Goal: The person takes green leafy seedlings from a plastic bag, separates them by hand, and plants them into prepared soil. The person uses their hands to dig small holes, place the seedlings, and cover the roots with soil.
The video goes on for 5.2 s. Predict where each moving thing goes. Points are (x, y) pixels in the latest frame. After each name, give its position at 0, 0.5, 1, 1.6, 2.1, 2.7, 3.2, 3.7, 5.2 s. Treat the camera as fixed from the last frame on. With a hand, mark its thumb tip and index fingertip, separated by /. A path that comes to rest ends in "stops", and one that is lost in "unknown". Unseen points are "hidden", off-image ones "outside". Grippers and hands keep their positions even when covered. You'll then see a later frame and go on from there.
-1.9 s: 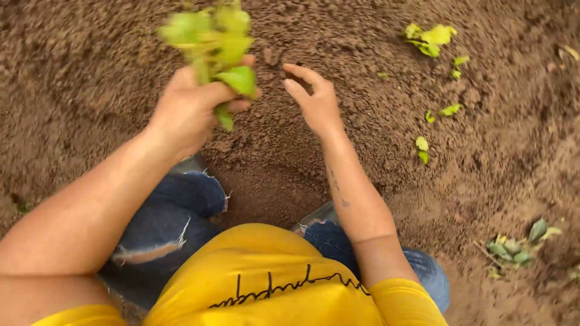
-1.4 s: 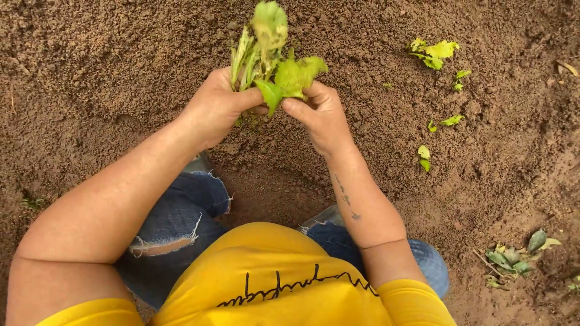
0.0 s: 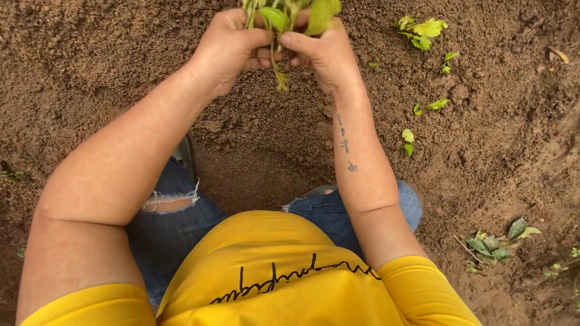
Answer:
bunch of green leafy seedlings: (281, 16) (277, 22) (254, 6) outside outside outside outside (228, 5) (230, 43)
green seedling with ragged leaves: hidden (346, 63) (368, 129) (353, 109) (351, 104) stops
left hand: (276, 37)/(278, 33) (275, 23)/(275, 23) (249, 24)/(256, 20) (217, 7)/(226, 1) outside outside (216, 10)/outside (225, 42)/(230, 40) (212, 45)/(232, 66)
right hand: (280, 39)/(286, 28) (309, 66)/(316, 61) (352, 123)/(357, 123) (352, 120)/(352, 116) (352, 123)/(353, 117) (340, 117)/(363, 124) (328, 115)/(356, 116) (279, 71)/(288, 59) (237, 32)/(240, 31)

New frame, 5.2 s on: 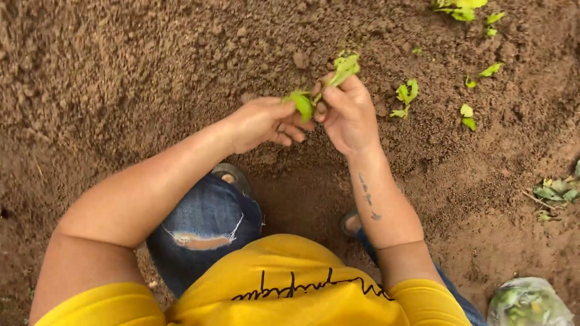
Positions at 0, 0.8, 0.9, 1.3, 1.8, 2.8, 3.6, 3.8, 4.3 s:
bunch of green leafy seedlings: (313, 95) (287, 87) (281, 86) (212, 110) (216, 112) (217, 92) (216, 92) (223, 95) (231, 90)
wilted pale green seedling: hidden (323, 86) (319, 88) (360, 55) hidden hidden hidden hidden outside
left hand: (294, 102)/(310, 113) (280, 99)/(300, 91) (281, 101)/(299, 92) (236, 140)/(250, 110) (220, 132)/(243, 120) (220, 110)/(243, 107) (210, 110)/(230, 125) (194, 112)/(239, 125) (258, 114)/(268, 111)
right hand: (326, 84)/(326, 81) (288, 105)/(301, 90) (281, 107)/(294, 92) (331, 65)/(331, 64) outside outside (327, 55)/(351, 34) (327, 56)/(351, 36) (290, 115)/(289, 96)

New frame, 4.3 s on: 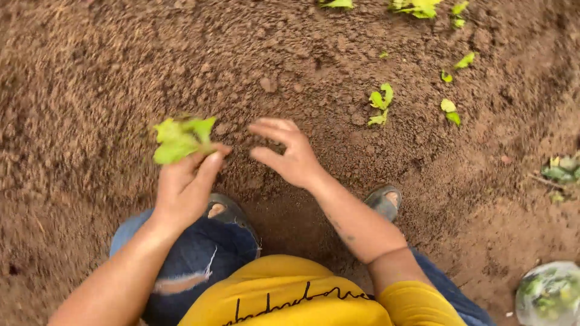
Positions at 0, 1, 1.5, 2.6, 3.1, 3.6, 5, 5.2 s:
bunch of green leafy seedlings: (184, 139) (236, 166) (246, 167) (245, 166) (223, 175) (231, 178) (281, 154) (290, 124)
green three-leaf seedling: hidden (332, 55) (318, 51) (318, 48) (310, 47) stops
left hand: (215, 157)/(227, 151) (232, 202)/(237, 176) (225, 205)/(232, 183) (221, 207)/(233, 186) (231, 200)/(248, 184) (228, 210)/(246, 190) (249, 205)/(246, 201) (252, 209)/(250, 190)
right hand: (251, 151)/(251, 130) (329, 69)/(329, 67) (320, 62)/(326, 67) (326, 68)/(325, 70) (301, 99)/(328, 83) (294, 97)/(312, 75) (267, 181)/(262, 182) (288, 146)/(281, 151)

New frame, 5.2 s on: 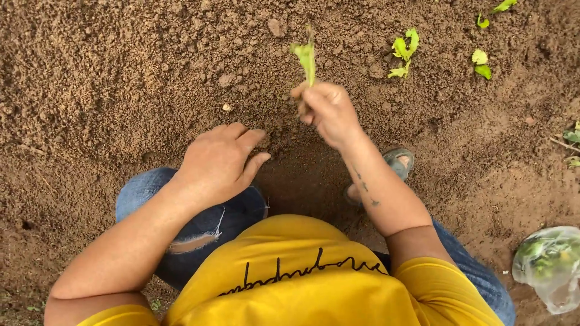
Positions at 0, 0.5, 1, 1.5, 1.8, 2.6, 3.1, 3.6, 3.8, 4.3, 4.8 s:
bunch of green leafy seedlings: (306, 62) (343, 56) (349, 67) (331, 59) (337, 61) (333, 49) (339, 49) (345, 49) stops
left hand: (264, 157)/(262, 137) (269, 166)/(262, 129) (270, 171)/(264, 128) (270, 173)/(267, 131) (267, 174)/(263, 128) (262, 165)/(261, 122) (263, 166)/(261, 124) (268, 178)/(267, 133) (268, 178)/(268, 133) (265, 178)/(265, 132) (263, 189)/(268, 141)
right hand: (303, 91)/(294, 96) (329, 66)/(342, 67) (336, 70)/(336, 64) (339, 70)/(332, 66) (329, 70)/(333, 71) (331, 61)/(339, 53) (341, 64)/(334, 61) (304, 103)/(327, 78) (281, 110)/(304, 77) (286, 101)/(321, 63) (306, 115)/(327, 73)

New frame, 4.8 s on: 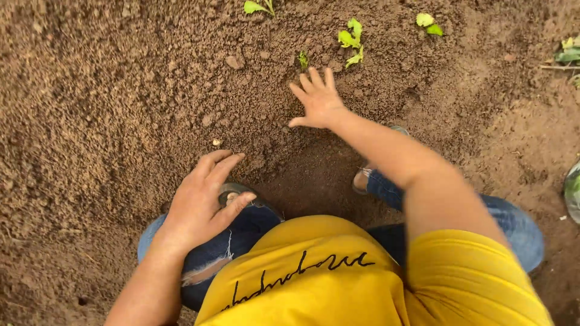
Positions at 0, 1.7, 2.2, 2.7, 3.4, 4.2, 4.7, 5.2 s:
right hand: (284, 126)/(291, 85) (522, 203)/(529, 149) outside outside outside outside outside outside

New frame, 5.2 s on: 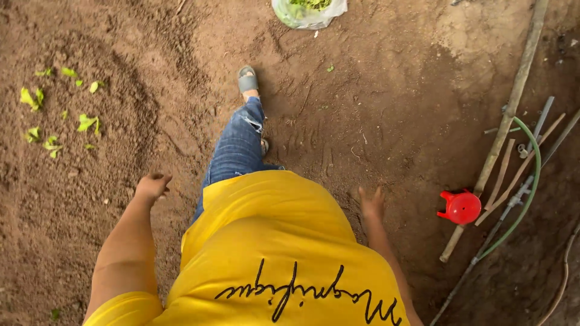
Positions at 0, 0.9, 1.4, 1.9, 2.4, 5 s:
left hand: (171, 177)/(161, 179) (240, 7)/(235, 15) (284, 63)/(271, 75) (301, 88)/(300, 73) (294, 79)/(284, 64) unknown
right hand: (359, 187)/(380, 188) (410, 87)/(430, 93) (474, 29)/(488, 39) (360, 57)/(369, 45) (345, 74)/(344, 59) (322, 1)/outside

